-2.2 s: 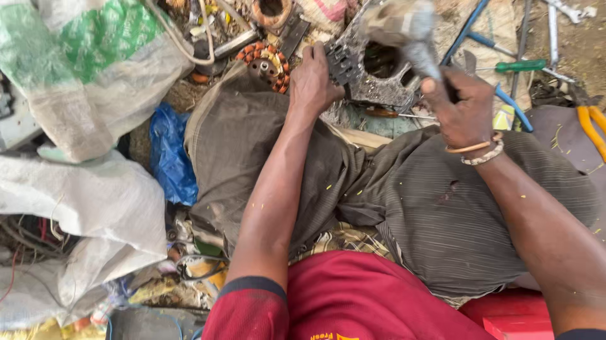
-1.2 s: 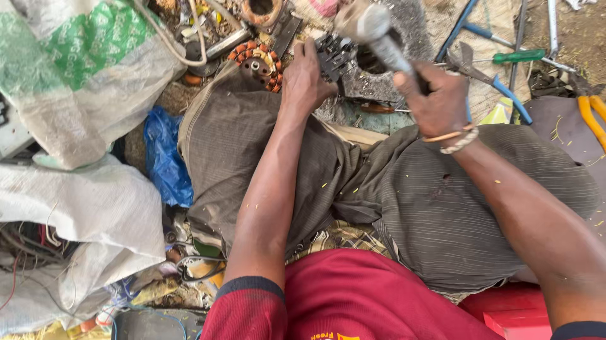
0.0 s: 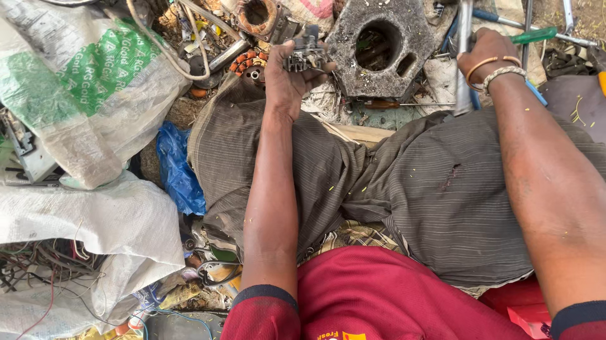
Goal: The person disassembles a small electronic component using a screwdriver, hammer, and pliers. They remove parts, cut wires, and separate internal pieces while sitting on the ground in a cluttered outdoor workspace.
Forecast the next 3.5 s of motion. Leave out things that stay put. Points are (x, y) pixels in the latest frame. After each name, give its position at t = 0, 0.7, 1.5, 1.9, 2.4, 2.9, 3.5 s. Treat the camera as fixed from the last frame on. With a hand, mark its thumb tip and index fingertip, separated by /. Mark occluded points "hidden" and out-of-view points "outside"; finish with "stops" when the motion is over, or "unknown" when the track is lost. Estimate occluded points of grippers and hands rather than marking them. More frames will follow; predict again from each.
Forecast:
steel hammer: (464, 40) (451, 41) stops
black plastic switch housing: (307, 54) (253, 49) (275, 40) (298, 38) (299, 36) hidden hidden
small metal coil component with red pin: hidden hidden hidden (314, 61) (376, 75) (375, 90) (365, 77)
left hand: (288, 45)/(308, 31) (229, 42)/(234, 24) (250, 44)/(262, 19) (300, 53)/(294, 21) (290, 44)/(279, 23) (375, 112)/(362, 83) (367, 94)/(362, 81)
right hand: (461, 56)/(475, 47) (418, 41)/(423, 34) (318, 83)/(306, 70) (327, 65)/(328, 57) (378, 81)/(371, 61) (393, 79)/(384, 73) (371, 82)/(370, 68)

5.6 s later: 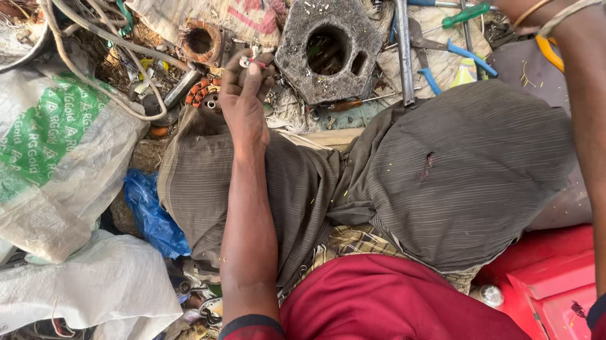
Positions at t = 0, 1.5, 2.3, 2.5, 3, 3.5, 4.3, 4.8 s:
small metal coil component with red pin: (250, 62) (239, 78) (297, 89) (301, 99) (306, 116) (319, 105) (329, 109) (339, 116)
yellow-handled pliers: (548, 47) (548, 47) (536, 99) (530, 130) (417, 188) (430, 183) (415, 161) (417, 146)
copper wire with bent metal terminal: hidden hidden hidden hidden hidden hidden (345, 81) (356, 89)
left hand: (253, 69)/(246, 55) (246, 80)/(229, 57) (301, 108)/(280, 77) (308, 121)/(283, 92) (317, 138)/(283, 114) (335, 130)/(308, 109) (367, 144)/(344, 132) (376, 143)/(336, 163)
right hand: (462, 28)/(468, 11) (438, 45)/(448, 24) unknown

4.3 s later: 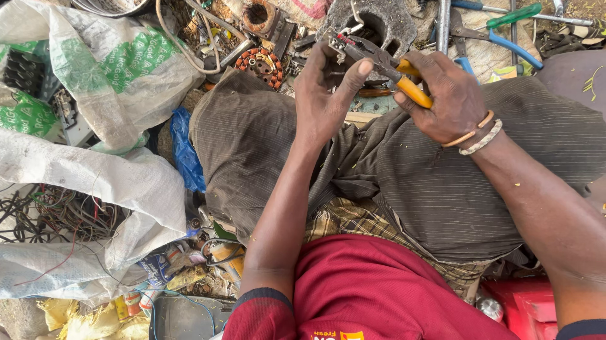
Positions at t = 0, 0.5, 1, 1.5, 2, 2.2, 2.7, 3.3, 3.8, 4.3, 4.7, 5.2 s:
small metal coil component with red pin: (341, 44) (349, 52) (349, 75) (356, 50) (343, 63) (364, 72) (387, 92) (383, 78) (390, 79) (381, 67) (380, 66) (384, 70)
yellow-handled pliers: (398, 76) (404, 69) (415, 71) (413, 66) (396, 90) (408, 85) stops
copper wire with bent metal terminal: (356, 19) (365, 27) (368, 46) (381, 34) (361, 45) (387, 59) (405, 80) (414, 91) (427, 75) (401, 91) (419, 49) (398, 100)
left hand: (363, 68)/(351, 67) (371, 66)/(338, 91) (352, 99)/(341, 116) (352, 66)/(349, 40) (341, 80)/(337, 54) (361, 84)/(360, 58) (377, 94)/(393, 80) (380, 83)/(384, 55) (381, 88)/(388, 66) (372, 72)/(375, 46) (368, 79)/(378, 53) (377, 76)/(384, 53)
right hand: (396, 97)/(408, 56) (414, 76)/(421, 54) (437, 58)/(444, 48) (425, 77)/(427, 39) (400, 101)/(402, 67) (394, 90)/(409, 30) (408, 85)/(412, 69) (424, 78)/(408, 101) (411, 78)/(426, 61) (410, 100)/(403, 106) (438, 50)/(435, 62) (394, 106)/(393, 116)

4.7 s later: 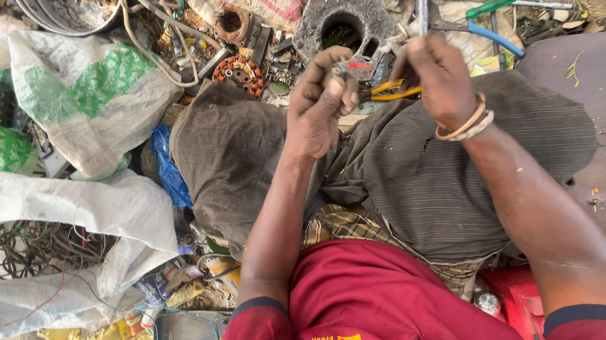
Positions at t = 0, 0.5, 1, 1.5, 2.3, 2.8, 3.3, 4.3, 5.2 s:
small metal coil component with red pin: (354, 69) (358, 72) (361, 68) (351, 70) (354, 86) (375, 98) (361, 74) (375, 71) (364, 75)
copper wire with bent metal terminal: (393, 49) (376, 102) (370, 96) (360, 110) (374, 90) hidden hidden hidden (372, 89)
left hand: (341, 84)/(350, 56) (352, 80)/(357, 55) (352, 77)/(354, 54) (343, 83)/(348, 59) (348, 91)/(356, 71) (363, 96)/(382, 84) (354, 81)/(358, 58) (378, 89)/(373, 59) (363, 87)/(361, 62)
right hand: (412, 50)/(410, 61) (372, 109)/(372, 118) (374, 104)/(379, 108) (369, 118)/(373, 122) (373, 96)/(375, 80) (380, 111)/(376, 136) (354, 113)/(377, 93) (391, 77)/(401, 72) (386, 76)/(387, 77)

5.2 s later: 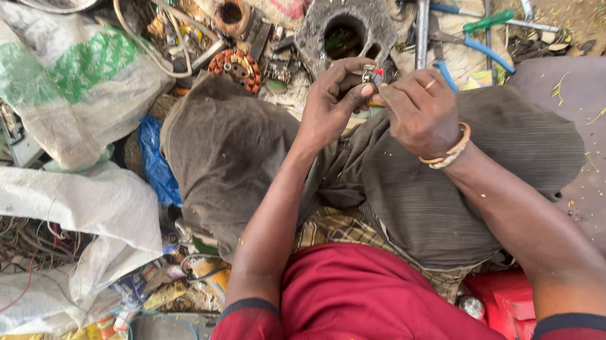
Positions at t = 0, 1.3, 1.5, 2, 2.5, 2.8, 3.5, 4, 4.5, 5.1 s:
small metal coil component with red pin: (373, 75) (386, 76) (371, 60) (374, 65) (372, 74) (370, 78) (368, 65) (331, 50) (310, 55) (295, 38)
yellow-handled pliers: (383, 97) (383, 97) (383, 97) (383, 97) (383, 97) (383, 97) (383, 97) (383, 97) (392, 75) (359, 114)
copper wire with bent metal terminal: (380, 90) (405, 57) (397, 66) (379, 87) (391, 74) (398, 66) (372, 89) hidden hidden hidden
left hand: (371, 86)/(370, 61) (380, 94)/(385, 67) (368, 78)/(369, 52) (372, 77)/(370, 48) (369, 89)/(371, 60) (369, 91)/(371, 66) (361, 59)/(373, 58) (338, 66)/(328, 42) (302, 69)/(297, 49) (279, 51)/(281, 33)
right hand: (395, 78)/(396, 79) (421, 61)/(417, 53) (399, 87)/(397, 82) (399, 90)/(393, 86) (392, 91)/(390, 91) (405, 68)/(410, 71) (383, 95)/(383, 89) (396, 80)/(408, 68) (415, 79)/(415, 74) (375, 139)/(341, 97)

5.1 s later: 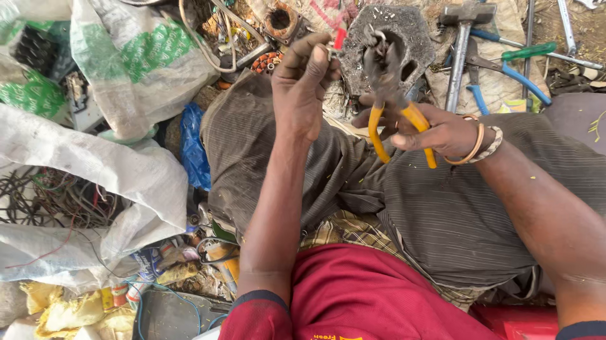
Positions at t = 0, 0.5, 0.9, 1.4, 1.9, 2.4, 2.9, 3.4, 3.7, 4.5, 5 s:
small metal coil component with red pin: (336, 44) (357, 65) (359, 57) (364, 60) (370, 67) (364, 91) (353, 73) (365, 82) (377, 81) (360, 77) (357, 84)
yellow-handled pliers: (392, 104) (389, 91) (380, 82) (378, 85) (389, 82) (387, 77) (386, 84) (399, 90) (405, 77) (387, 100) (390, 95)
left hand: (320, 54)/(324, 39) (342, 68)/(346, 54) (366, 76)/(343, 38) (371, 78)/(361, 37) (382, 84)/(367, 51) (356, 71)/(368, 54) (383, 82)/(362, 38) (386, 102)/(369, 56) (398, 101)/(371, 78) (385, 88)/(378, 55) (386, 98)/(368, 75)
right hand: (398, 144)/(370, 104) (390, 122)/(376, 100) (384, 106)/(397, 78) (386, 114)/(381, 114) (387, 116)/(404, 103) (411, 88)/(420, 62) (403, 97)/(416, 68) (392, 109)/(413, 100) (410, 94)/(421, 88) (384, 122)/(401, 108) (389, 111)/(410, 101)

